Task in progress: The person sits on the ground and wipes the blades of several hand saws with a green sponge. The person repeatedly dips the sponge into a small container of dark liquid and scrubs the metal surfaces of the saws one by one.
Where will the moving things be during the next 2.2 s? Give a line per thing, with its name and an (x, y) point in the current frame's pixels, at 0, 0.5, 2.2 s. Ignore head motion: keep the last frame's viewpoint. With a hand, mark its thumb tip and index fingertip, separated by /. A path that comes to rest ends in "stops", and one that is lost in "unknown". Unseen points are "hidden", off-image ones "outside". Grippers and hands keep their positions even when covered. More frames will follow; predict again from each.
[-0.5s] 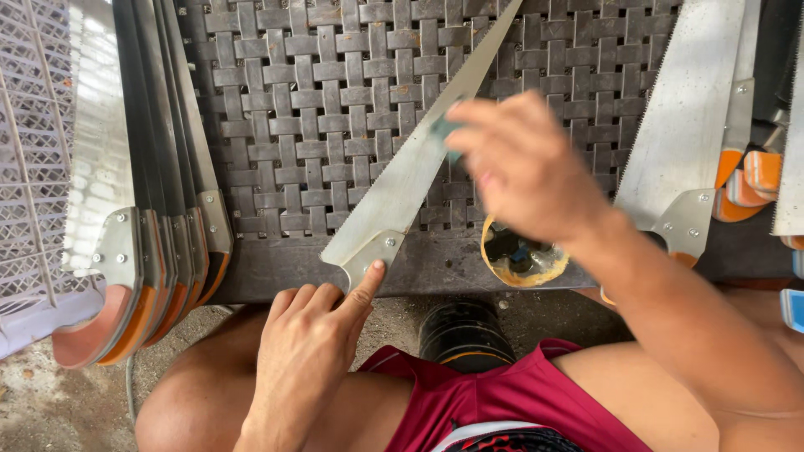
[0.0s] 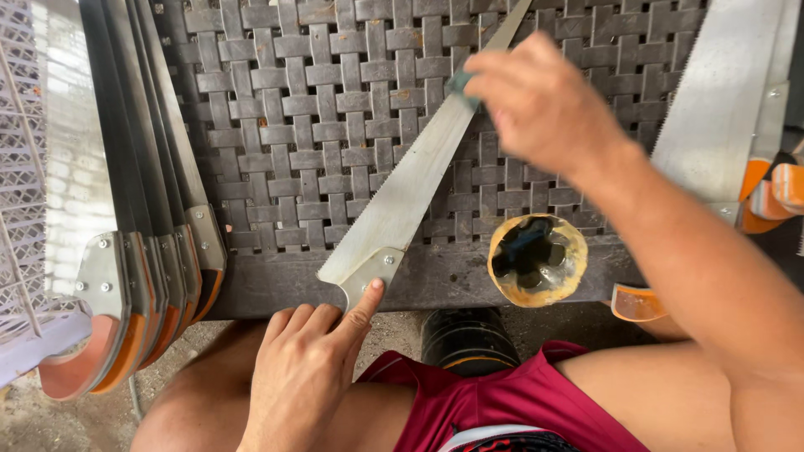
hand saw with orange handle: (407, 191) (401, 204) (41, 181)
green sponge: (464, 87) (428, 112) outside
left hand: (358, 328)/(375, 277) (342, 343)/(375, 283) (110, 309)/(79, 296)
right hand: (499, 91)/(477, 92) (472, 137)/(454, 138) outside

